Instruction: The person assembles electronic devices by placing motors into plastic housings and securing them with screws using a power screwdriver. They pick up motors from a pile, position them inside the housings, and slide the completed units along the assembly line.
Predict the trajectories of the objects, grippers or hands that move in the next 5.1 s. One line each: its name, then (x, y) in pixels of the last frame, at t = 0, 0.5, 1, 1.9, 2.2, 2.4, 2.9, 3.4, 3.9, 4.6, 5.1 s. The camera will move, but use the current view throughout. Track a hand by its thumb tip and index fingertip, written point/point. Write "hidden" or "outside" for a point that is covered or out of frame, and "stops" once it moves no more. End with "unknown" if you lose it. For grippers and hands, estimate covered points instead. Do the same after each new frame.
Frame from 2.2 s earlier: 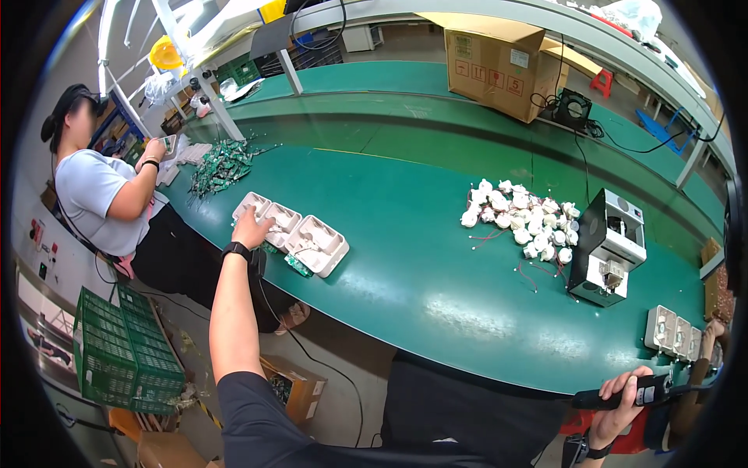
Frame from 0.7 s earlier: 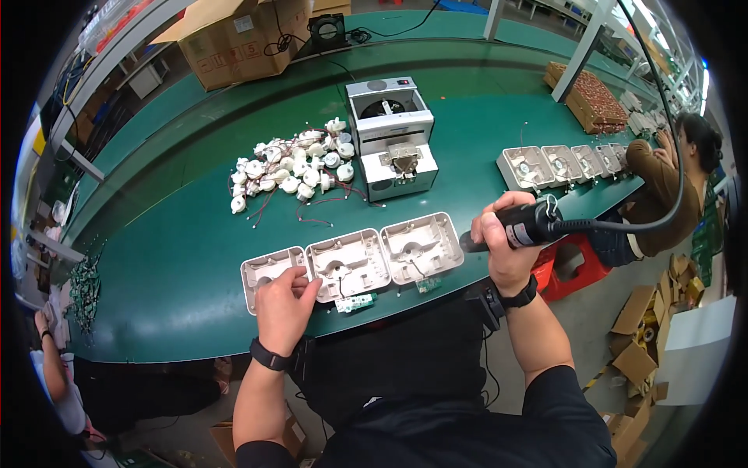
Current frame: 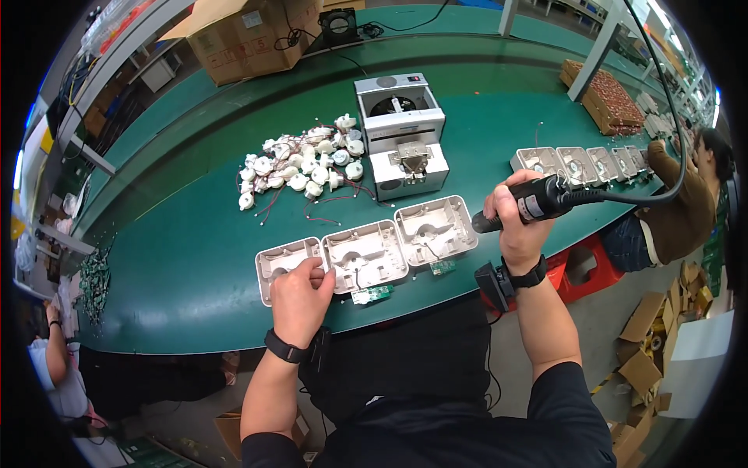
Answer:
black power screwdriver: (528, 202) (537, 189) (541, 192) (542, 193) (547, 196) (549, 196) (511, 103) (515, 130) (501, 190) (496, 179) (470, 168)
small white motor with wires: (247, 201) (245, 201) (234, 227) (413, 230) (426, 238) stops
left hand: (330, 272)/(320, 262) (252, 206)/(242, 195) (232, 219)/(235, 223) (418, 241)/(417, 227) (427, 245)/(427, 226) (423, 248)/(426, 227) (424, 273)/(427, 232) (419, 271)/(431, 239) stops
right hand: (502, 189)/(512, 180) (515, 176)/(522, 170) (524, 176)/(528, 168) (521, 179)/(527, 175) (525, 182)/(531, 178) (527, 181)/(533, 178) (470, 95)/(476, 96) (468, 121)/(470, 116) (464, 185)/(473, 169) (451, 177)/(463, 163) (435, 166)/(444, 168)

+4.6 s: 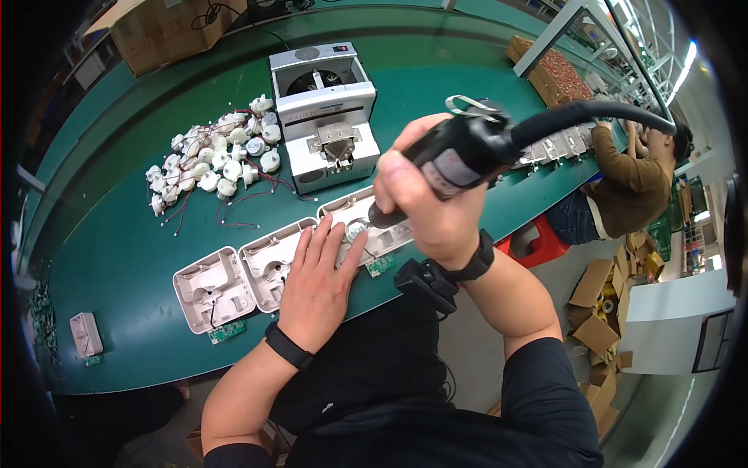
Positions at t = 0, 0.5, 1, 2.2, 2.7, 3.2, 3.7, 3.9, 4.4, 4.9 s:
black power screwdriver: (442, 164) (408, 152) (415, 82) (384, 186) (380, 181) (382, 179) (374, 180) (378, 180) (389, 38) (518, 136)
right hand: (382, 164)/(398, 146) (362, 151)/(374, 153) (355, 78)/(363, 73) (336, 193)/(349, 169) (331, 193)/(342, 167) (337, 190)/(348, 168) (330, 191)/(339, 167) (331, 194)/(340, 168) (344, 22)/(352, 28) (481, 97)/(477, 86)

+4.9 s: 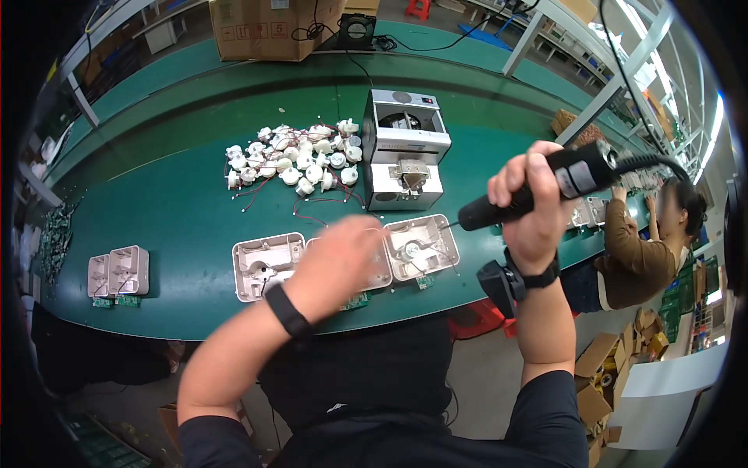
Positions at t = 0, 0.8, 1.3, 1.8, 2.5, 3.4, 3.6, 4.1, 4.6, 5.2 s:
black power screwdriver: (547, 184) (585, 254) (575, 262) (563, 271) (404, 219) (358, 217) (350, 214) (478, 152) (471, 131) (355, 215)
small white motor with wires: hidden (283, 175) (312, 236) (335, 271) stops
left hand: (373, 264)/(383, 233) (288, 187)/(291, 170) (317, 244)/(320, 226) (337, 281)/(332, 259) (336, 276)/(335, 255) (332, 274)/(338, 246) (337, 272)/(343, 240) (324, 299)/(325, 269) (323, 300)/(328, 290) (329, 300)/(330, 290)
right hand: (528, 156)/(526, 149) (572, 239)/(573, 223) (561, 246)/(564, 227) (544, 261)/(548, 238) (352, 227)/(365, 202) (314, 233)/(327, 220) (305, 234)/(320, 222) (444, 131)/(448, 124) (439, 107)/(439, 112) (300, 231)/(314, 205)

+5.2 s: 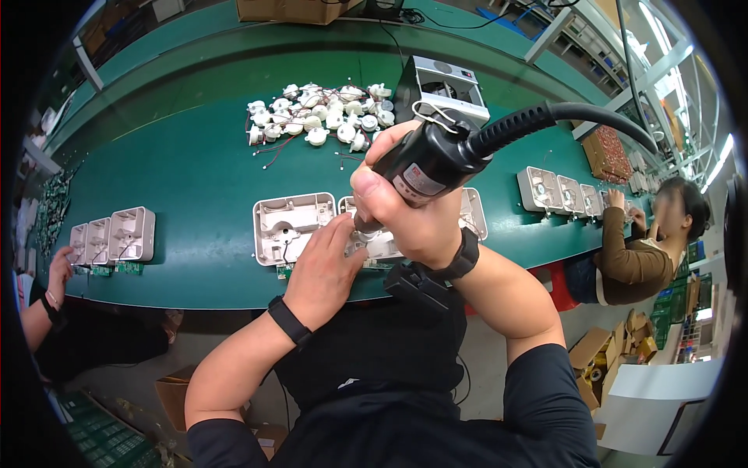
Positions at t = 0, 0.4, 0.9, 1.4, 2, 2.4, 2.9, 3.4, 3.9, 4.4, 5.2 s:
black power screwdriver: (418, 171) (404, 176) (389, 175) (544, 101) (591, 183) (619, 242) (616, 277) (596, 283) (589, 303) (564, 263) (422, 183)
white plastic housing with circuit board: (458, 216) (458, 216) (458, 216) (458, 216) (476, 214) (499, 215) stops
white plastic housing with circuit board: (376, 232) (376, 232) (376, 232) (376, 232) (411, 227) (450, 222) stops
white plastic housing with circuit board: (294, 228) (294, 228) (294, 228) (294, 228) (329, 230) (369, 226) stops
small white motor with wires: (446, 218) (446, 218) (446, 218) (446, 218) (470, 215) (495, 218) (495, 218) (495, 218) (495, 218) (495, 218) hidden
small white motor with wires: (369, 231) (369, 231) (369, 231) (369, 231) (401, 230) (438, 227) stops
small white motor with wires: hidden hidden hidden (257, 133) (257, 133) (257, 133) (232, 163) (240, 176) (353, 235) (358, 227) (355, 227)
left hand: (357, 264)/(358, 254) (357, 265)/(360, 253) (360, 263)/(363, 251) (285, 255)/(273, 224) (286, 251)/(278, 231) (279, 179)/(275, 162) (235, 173)/(232, 151) (232, 169)/(244, 156) (352, 246)/(364, 226) (358, 238)/(372, 201) (353, 230)/(352, 196)
right hand: (356, 183)/(375, 156) (349, 188)/(365, 164) (342, 192)/(354, 163) (525, 77)/(526, 72) (587, 162)/(580, 152) (635, 238)/(625, 215) (623, 273)/(617, 246) (599, 284)/(592, 250) (583, 307)/(583, 269) (550, 268)/(549, 221) (365, 190)/(386, 162)

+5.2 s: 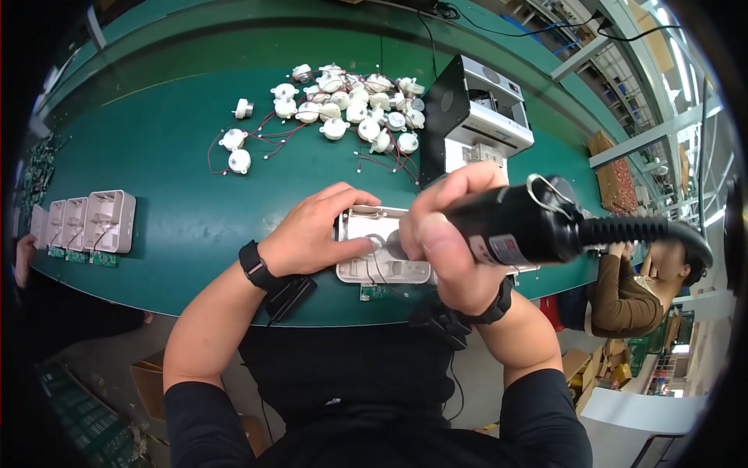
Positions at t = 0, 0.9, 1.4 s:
black power screwdriver: (491, 228) (468, 144) (610, 137)
small white motor with wires: (374, 243) (378, 243) (389, 248)
left hand: (369, 245)/(374, 206) (378, 243)/(382, 199) (389, 252)/(385, 207)
right hand: (417, 223)/(447, 189) (410, 148)/(425, 153) (595, 107)/(591, 103)

